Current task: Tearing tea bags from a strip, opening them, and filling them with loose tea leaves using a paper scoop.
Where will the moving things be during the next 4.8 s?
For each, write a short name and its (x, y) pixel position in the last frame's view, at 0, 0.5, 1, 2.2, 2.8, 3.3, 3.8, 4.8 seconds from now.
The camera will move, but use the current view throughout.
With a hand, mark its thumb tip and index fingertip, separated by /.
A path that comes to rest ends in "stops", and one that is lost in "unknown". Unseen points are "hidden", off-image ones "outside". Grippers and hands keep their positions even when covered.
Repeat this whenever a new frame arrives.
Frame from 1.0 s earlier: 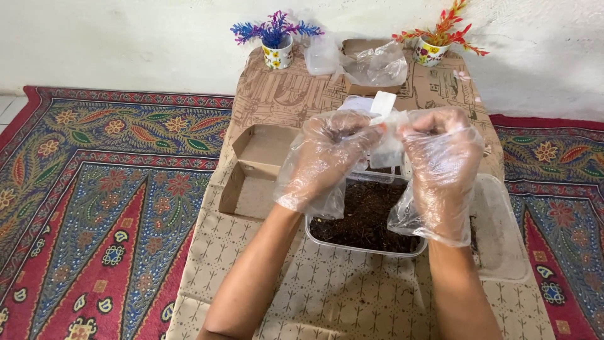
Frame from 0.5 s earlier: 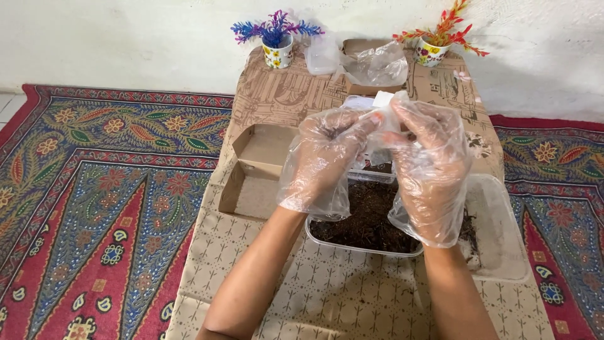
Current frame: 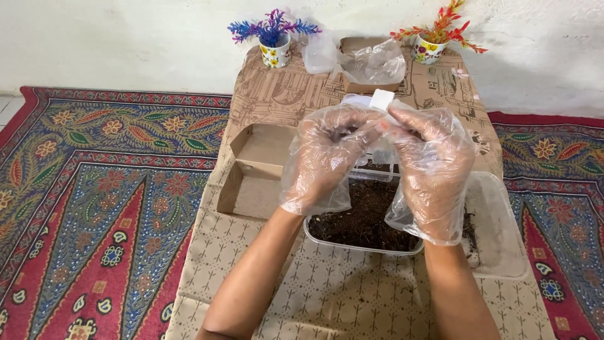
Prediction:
small white empty tea bag: (383, 140) (384, 140) (384, 141) (388, 140) (389, 139) (392, 145) (389, 141) (387, 167)
left hand: (391, 135)/(387, 127) (388, 135)/(386, 127) (381, 128)/(384, 107) (377, 128)/(384, 123) (387, 145)/(387, 125) (385, 138)/(388, 132) (390, 145)/(387, 143) (362, 165)/(362, 165)
right hand: (381, 125)/(392, 110) (398, 128)/(400, 126) (394, 132)/(396, 129) (402, 129)/(405, 124) (392, 140)/(397, 131) (400, 129)/(399, 132) (401, 132)/(404, 140) (410, 152)/(401, 147)

